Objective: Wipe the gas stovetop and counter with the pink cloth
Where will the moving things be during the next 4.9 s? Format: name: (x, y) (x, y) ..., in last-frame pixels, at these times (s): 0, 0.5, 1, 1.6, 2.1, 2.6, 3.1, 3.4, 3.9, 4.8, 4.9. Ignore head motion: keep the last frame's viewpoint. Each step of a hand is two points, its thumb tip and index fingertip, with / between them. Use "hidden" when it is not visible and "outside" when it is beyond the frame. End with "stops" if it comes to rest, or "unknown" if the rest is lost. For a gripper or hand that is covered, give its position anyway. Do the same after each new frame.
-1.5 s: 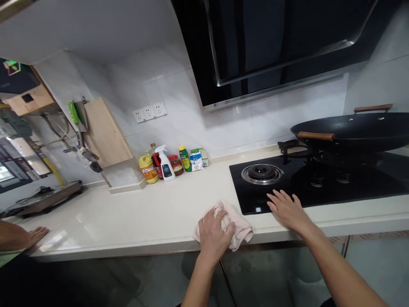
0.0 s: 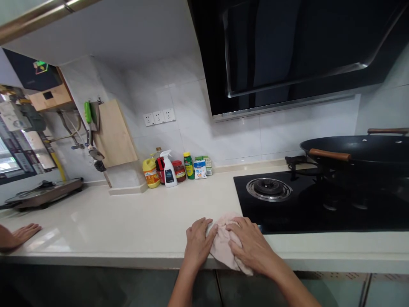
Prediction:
pink cloth: (228, 243) (322, 235) (263, 234) (251, 238) (325, 224) (307, 211) (260, 201) (243, 208) (235, 227) (305, 207) (303, 206)
right hand: (233, 243)/(227, 233) (338, 234)/(335, 230) (262, 249)/(260, 232) (264, 247)/(253, 237) (335, 235)/(331, 225) (307, 215)/(306, 209) (257, 205)/(257, 194) (240, 214)/(240, 203) (240, 236)/(236, 225) (309, 210)/(307, 205) (305, 209)/(304, 204)

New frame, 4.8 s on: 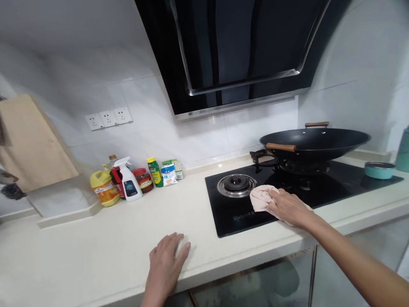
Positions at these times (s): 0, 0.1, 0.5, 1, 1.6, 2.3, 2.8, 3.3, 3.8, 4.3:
pink cloth: (267, 200) (266, 199) (254, 191) (253, 183) (264, 205) (301, 205) (304, 205) (216, 255) (208, 267) (278, 244)
right hand: (270, 202)/(269, 197) (268, 202)/(267, 196) (255, 193)/(252, 186) (255, 183)/(254, 179) (268, 208)/(265, 202) (305, 209)/(303, 203) (308, 210)/(310, 203) (220, 268)/(216, 248) (220, 282)/(213, 271) (292, 255)/(282, 241)

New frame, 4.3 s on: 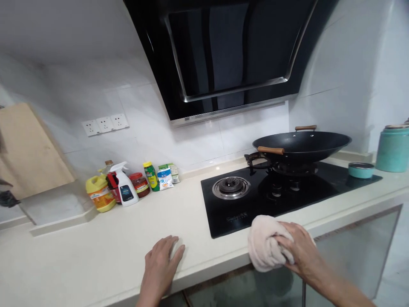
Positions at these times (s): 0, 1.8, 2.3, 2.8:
pink cloth: (270, 243) hidden (273, 239) (300, 207)

